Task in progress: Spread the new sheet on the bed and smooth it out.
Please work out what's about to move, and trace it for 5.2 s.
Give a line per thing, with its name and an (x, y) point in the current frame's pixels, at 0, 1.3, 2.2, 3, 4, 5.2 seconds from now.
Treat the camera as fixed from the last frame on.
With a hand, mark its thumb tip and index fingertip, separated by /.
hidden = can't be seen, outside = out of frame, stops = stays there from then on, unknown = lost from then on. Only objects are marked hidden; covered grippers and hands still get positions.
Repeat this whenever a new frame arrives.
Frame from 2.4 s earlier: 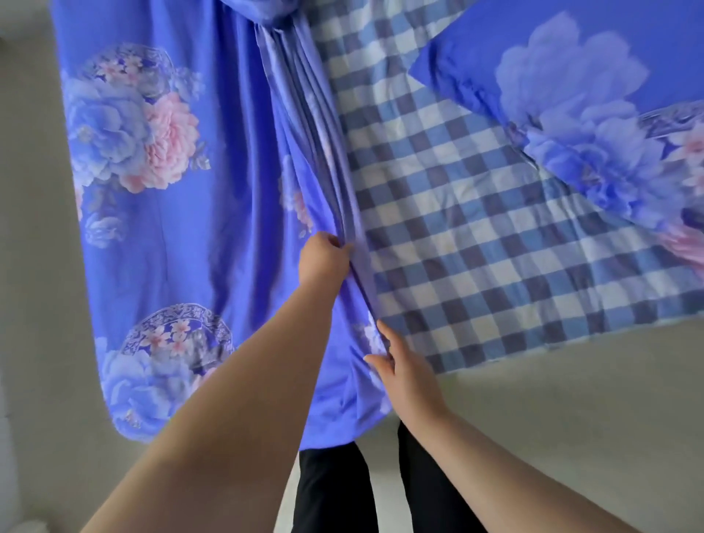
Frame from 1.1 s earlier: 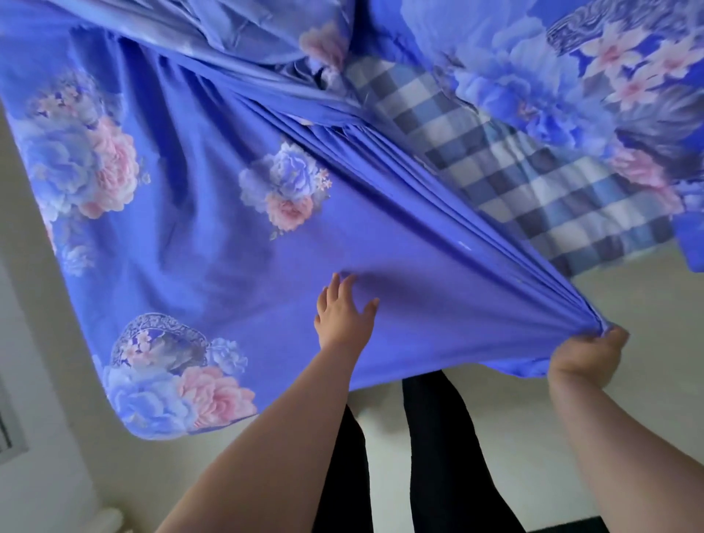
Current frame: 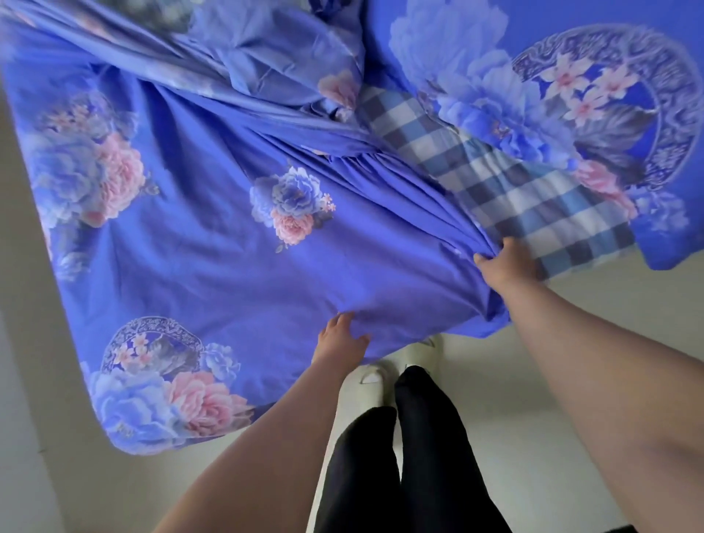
blue-purple floral bed sheet: (264, 214) (227, 184) (227, 184) (227, 184) (227, 184) (154, 93)
left hand: (366, 334)/(352, 311) outside outside outside outside outside
right hand: (477, 256)/(501, 247) outside outside outside outside outside

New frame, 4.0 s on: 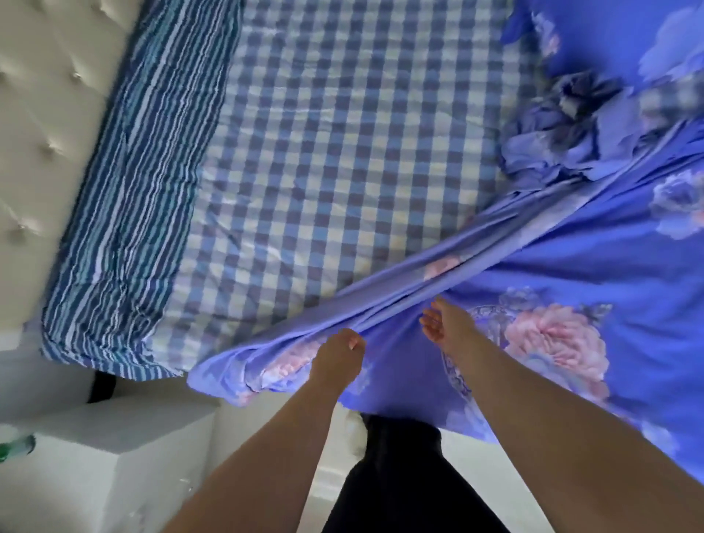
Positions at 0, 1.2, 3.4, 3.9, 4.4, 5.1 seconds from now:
blue-purple floral bed sheet: (539, 286) (503, 263) (241, 290) (230, 281) (217, 297) (292, 277)
left hand: (358, 340)/(358, 343) (278, 206)/(271, 210) (39, 326)/(35, 339) (19, 348)/(25, 351) (33, 335)/(30, 338) (117, 275)/(114, 260)
right hand: (432, 298)/(428, 306) (349, 142)/(344, 150) unknown

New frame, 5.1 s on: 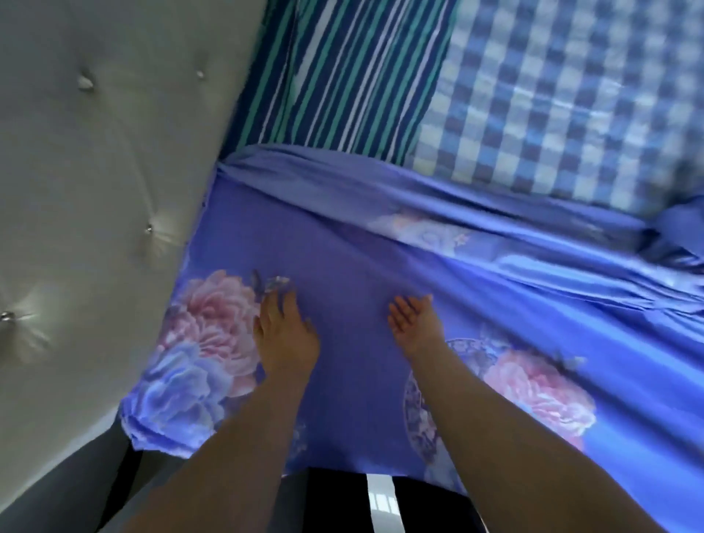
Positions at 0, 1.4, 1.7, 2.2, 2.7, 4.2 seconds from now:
blue-purple floral bed sheet: (462, 319) outside (688, 329) (671, 321) (645, 335) (699, 352)
left hand: (306, 330)/(291, 300) (695, 242)/(691, 244) outside/(682, 240) (573, 210)/(544, 218) (635, 275)/(613, 275) (640, 207)/(651, 210)
right hand: (422, 294)/(404, 294) outside outside outside (690, 284)/outside outside

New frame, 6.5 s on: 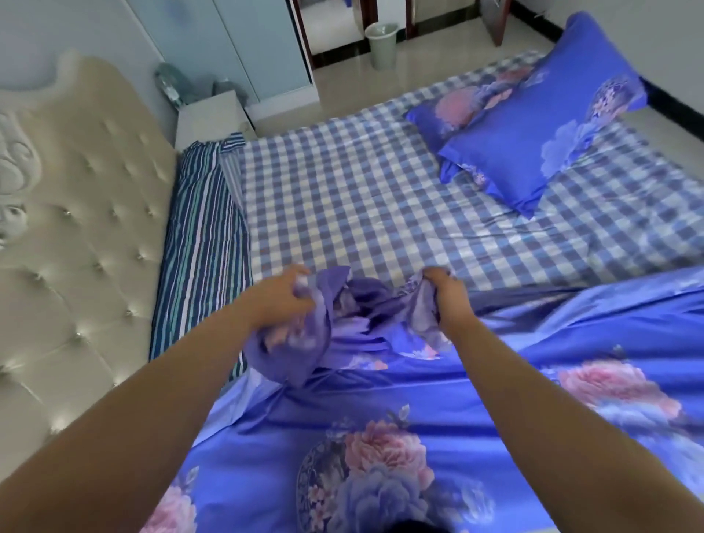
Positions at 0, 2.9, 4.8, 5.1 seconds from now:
blue-purple floral bed sheet: (385, 390) (277, 389) (230, 388) (246, 395)
left hand: (309, 300)/(313, 279) (130, 313)/(130, 323) (167, 407)/(153, 390) (182, 415)/(162, 400)
right hand: (418, 268)/(415, 282) (238, 293)/(246, 292) unknown

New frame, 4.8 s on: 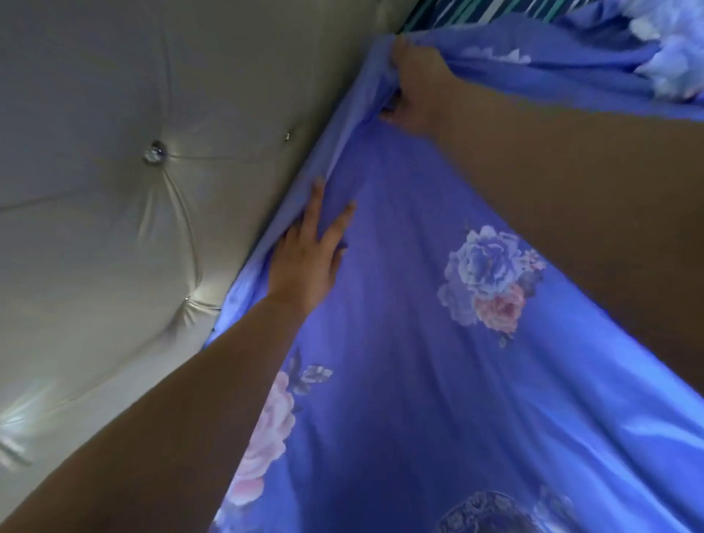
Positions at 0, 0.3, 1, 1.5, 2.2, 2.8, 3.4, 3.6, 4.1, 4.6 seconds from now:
blue-purple floral bed sheet: (451, 308) (424, 307) (389, 329) (396, 338) (375, 381) (388, 392) (506, 490) (594, 525) (491, 299) (491, 299)
left hand: (339, 247)/(342, 202) (337, 265)/(326, 216) (290, 262)/(251, 249) (178, 473)/(134, 487) (92, 497)/(83, 501) (70, 499)/(60, 497) outside outside outside outside

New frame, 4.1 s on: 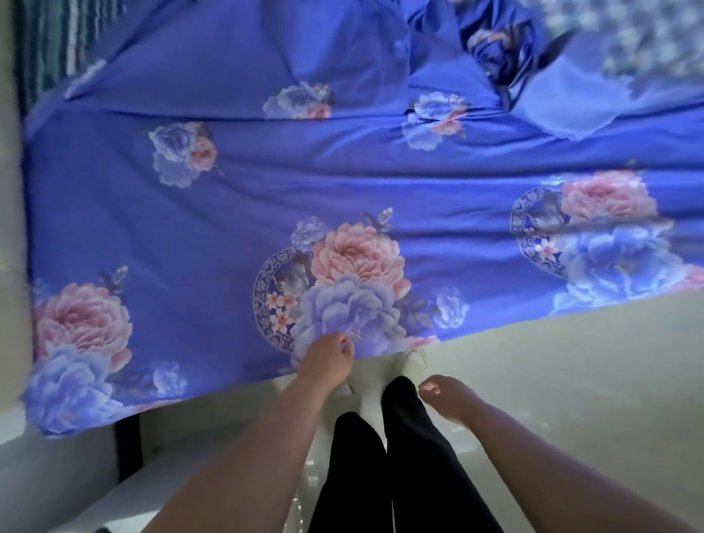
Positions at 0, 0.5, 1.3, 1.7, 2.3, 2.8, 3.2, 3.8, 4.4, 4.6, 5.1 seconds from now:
left hand: (346, 341)/(346, 349) (537, 317)/(539, 314) outside outside outside outside outside outside outside outside outside
right hand: (420, 391)/(417, 392) (655, 355)/(642, 361) outside outside outside outside outside outside outside outside outside

